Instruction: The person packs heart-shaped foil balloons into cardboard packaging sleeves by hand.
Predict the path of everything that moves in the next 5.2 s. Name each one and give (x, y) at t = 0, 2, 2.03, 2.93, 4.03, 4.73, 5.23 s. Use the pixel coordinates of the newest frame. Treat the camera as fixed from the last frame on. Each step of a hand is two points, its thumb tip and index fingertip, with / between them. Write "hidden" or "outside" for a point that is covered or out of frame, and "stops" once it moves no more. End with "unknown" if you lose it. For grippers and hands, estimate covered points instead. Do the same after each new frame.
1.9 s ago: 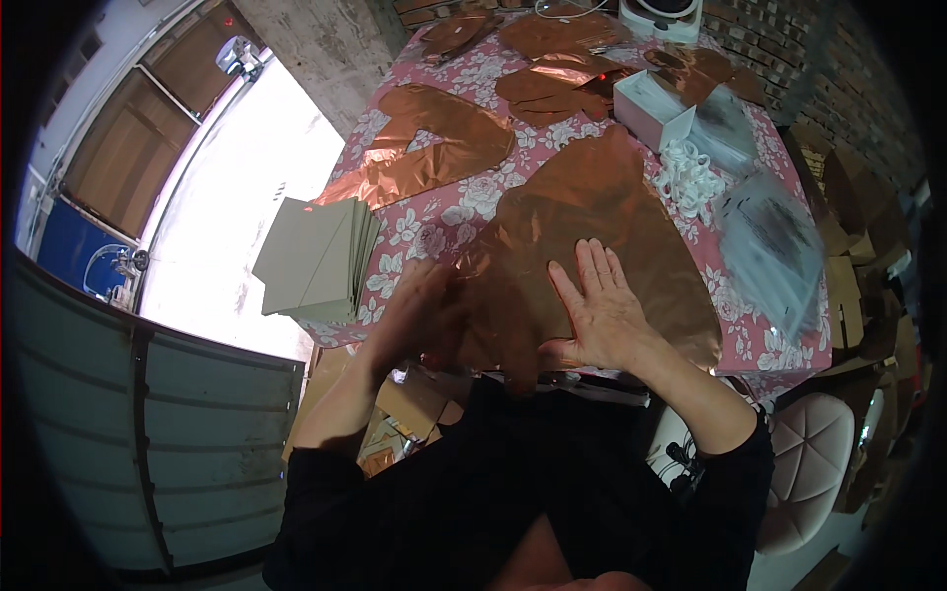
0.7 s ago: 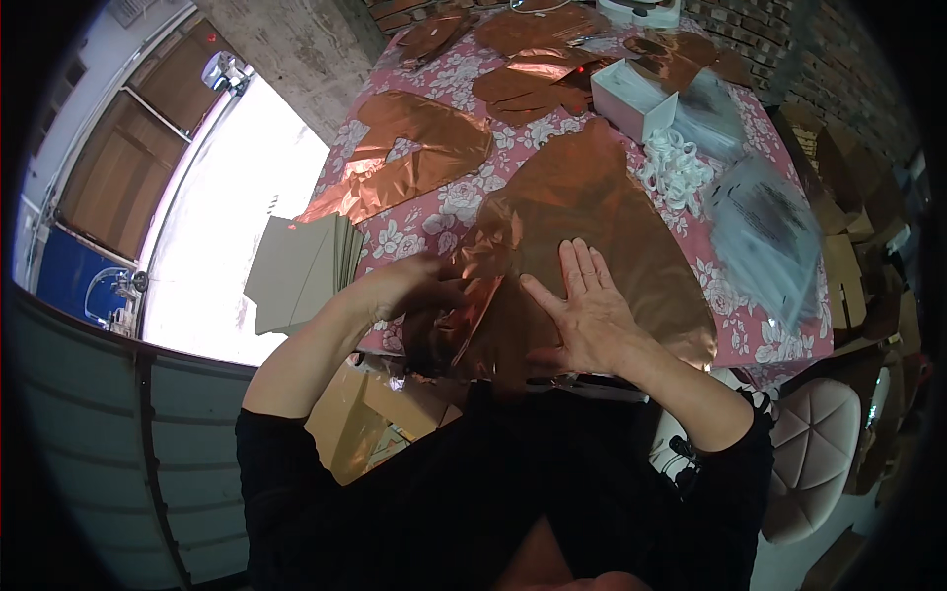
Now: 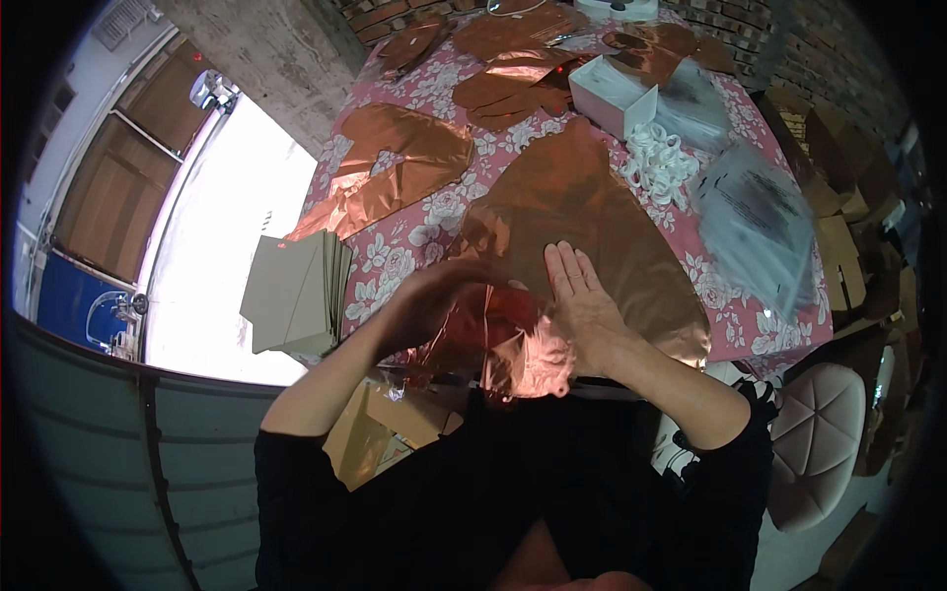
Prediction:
left hand: (483, 308)/(502, 287) (518, 380)/(507, 308) (518, 380)/(507, 308) (533, 388)/(518, 316) (507, 366)/(503, 297) unknown
right hand: (538, 335)/(525, 278) (540, 347)/(528, 271) (540, 347)/(528, 271) (596, 271)/(591, 223) (529, 314)/(541, 248) (528, 315)/(536, 252) (523, 316)/(534, 252)

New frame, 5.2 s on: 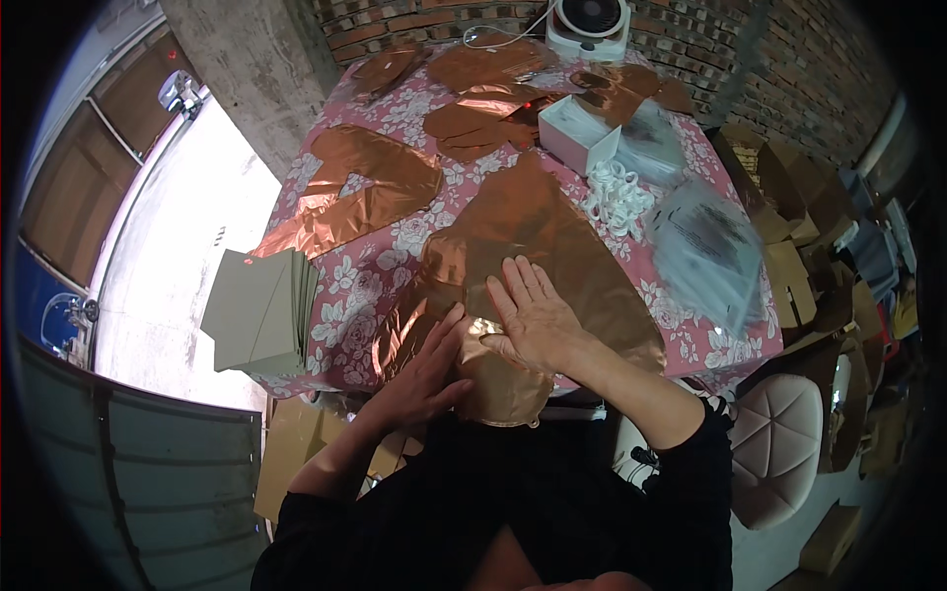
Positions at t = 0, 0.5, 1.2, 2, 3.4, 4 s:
large copper foil balloon: (521, 285) (521, 288) (511, 284) (515, 283) (538, 286) (544, 286)
left hand: (476, 389)/(466, 319) (475, 388)/(464, 318) (402, 314)/(386, 313) (410, 297)/(402, 298) (497, 298)/(498, 239) (492, 328)/(504, 240)
right hand: (487, 340)/(497, 279) (486, 339)/(497, 278) (489, 338)/(497, 278) (483, 337)/(493, 276) (525, 326)/(518, 274) (515, 442)/(501, 422)

